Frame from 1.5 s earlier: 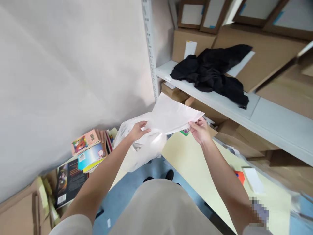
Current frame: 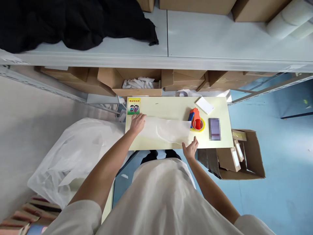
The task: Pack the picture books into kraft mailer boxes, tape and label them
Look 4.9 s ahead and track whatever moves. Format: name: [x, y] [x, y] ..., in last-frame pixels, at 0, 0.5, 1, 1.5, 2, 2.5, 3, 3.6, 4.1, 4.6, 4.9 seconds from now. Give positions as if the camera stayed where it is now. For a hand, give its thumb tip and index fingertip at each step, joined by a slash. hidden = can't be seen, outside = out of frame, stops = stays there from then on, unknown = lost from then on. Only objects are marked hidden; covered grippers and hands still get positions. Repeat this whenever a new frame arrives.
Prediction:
white foam wrapping sheet: [164, 129] [159, 130] [156, 132] stops
small yellow and green picture book: [134, 106] [134, 106] [134, 106] [134, 106] [134, 108] [134, 111] [160, 128] [176, 133] stops
left hand: [144, 122]/[148, 118] [143, 137]/[147, 139] [144, 142]/[144, 138] [149, 146]/[143, 132] unknown
right hand: [184, 144]/[193, 137] [174, 139]/[172, 132] [173, 139]/[173, 130] [171, 144]/[174, 130] [140, 114]/[145, 110] [138, 112]/[138, 113] [163, 135]/[165, 135] [182, 140]/[181, 139] [181, 141]/[186, 132] [182, 139]/[181, 134] [185, 136]/[183, 137]

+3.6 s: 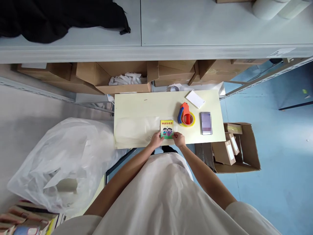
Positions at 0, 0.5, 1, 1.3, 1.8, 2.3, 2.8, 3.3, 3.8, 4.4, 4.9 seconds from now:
white foam wrapping sheet: [147, 131] [147, 131] [147, 131] [147, 131] [148, 132] [147, 129] [148, 130] [153, 129] [152, 128] [152, 129] [155, 126]
small yellow and green picture book: [167, 129] [167, 128] [166, 129] [166, 129] [166, 127] [160, 126] [160, 126] [164, 128] [160, 126] [158, 125] hidden
left hand: [163, 138]/[163, 133] [167, 143]/[167, 133] [166, 144]/[167, 134] [165, 144]/[167, 134] [168, 135]/[169, 131] [156, 131]/[158, 131] [155, 135]/[156, 130] [159, 137]/[161, 130] [156, 131]/[159, 128] [155, 134]/[155, 131] [155, 131]/[157, 130]
right hand: [173, 136]/[171, 135] [170, 137]/[176, 128] [171, 135]/[171, 130] [174, 132]/[173, 133] [172, 134]/[173, 133] [157, 139]/[155, 133] [159, 141]/[155, 136] [168, 133]/[169, 131] [157, 132]/[160, 130] [162, 132]/[164, 130] [157, 132]/[161, 130]

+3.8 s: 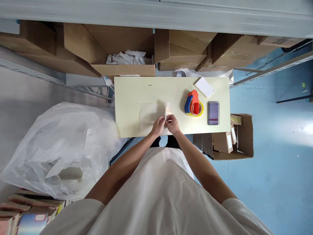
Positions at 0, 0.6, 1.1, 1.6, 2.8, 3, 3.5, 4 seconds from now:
white foam wrapping sheet: [156, 116] [157, 117] [161, 114] [157, 118] [130, 91] [128, 89] [128, 92] [128, 92]
left hand: [163, 120]/[166, 117] [161, 123]/[160, 120] [162, 120]/[164, 119] [151, 121]/[151, 120] [134, 106]/[128, 98] [132, 104]/[128, 97] [139, 127]/[138, 122] [123, 187]/[120, 180]
right hand: [164, 121]/[167, 119] [169, 121]/[170, 119] [165, 121]/[168, 119] [165, 125]/[167, 120] [136, 102]/[137, 96] [133, 101]/[135, 95] [153, 119]/[154, 115] [130, 158]/[131, 154]

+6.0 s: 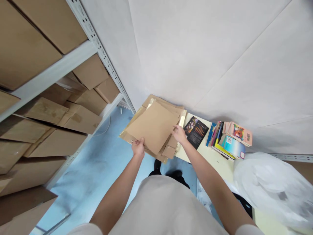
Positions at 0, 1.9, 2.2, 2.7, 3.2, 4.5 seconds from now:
kraft mailer box: [154, 126] hidden outside outside outside outside
left hand: [142, 138]/[140, 140] outside outside outside outside outside
right hand: [171, 131]/[172, 126] outside outside outside outside outside

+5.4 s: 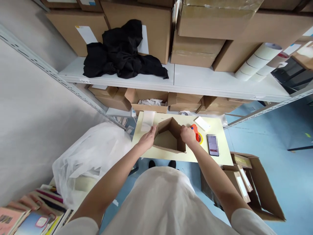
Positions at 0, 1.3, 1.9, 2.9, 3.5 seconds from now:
left hand: [149, 140]/[155, 126] [160, 144]/[159, 134] [163, 148]/[160, 132] [165, 145]/[163, 126] [158, 136]/[159, 122]
right hand: [183, 130]/[183, 131] [174, 129]/[168, 121] [177, 127]/[168, 124] [180, 143]/[179, 138] [180, 136]/[185, 124]

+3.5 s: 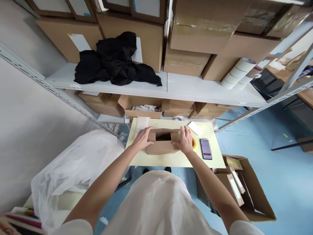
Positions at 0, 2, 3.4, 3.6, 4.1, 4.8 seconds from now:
blue and orange tape dispenser: [192, 140] [191, 134] [171, 138] [171, 138] [171, 139] [168, 140]
left hand: [153, 142]/[153, 128] [168, 151]/[165, 140] [165, 136]/[164, 136] [161, 132]/[164, 135] [166, 136]/[166, 136] [145, 135]/[144, 136]
right hand: [174, 141]/[179, 129] [186, 139]/[186, 141] [181, 133]/[185, 140] [181, 133]/[187, 140] [182, 135]/[188, 141] [178, 136]/[184, 141]

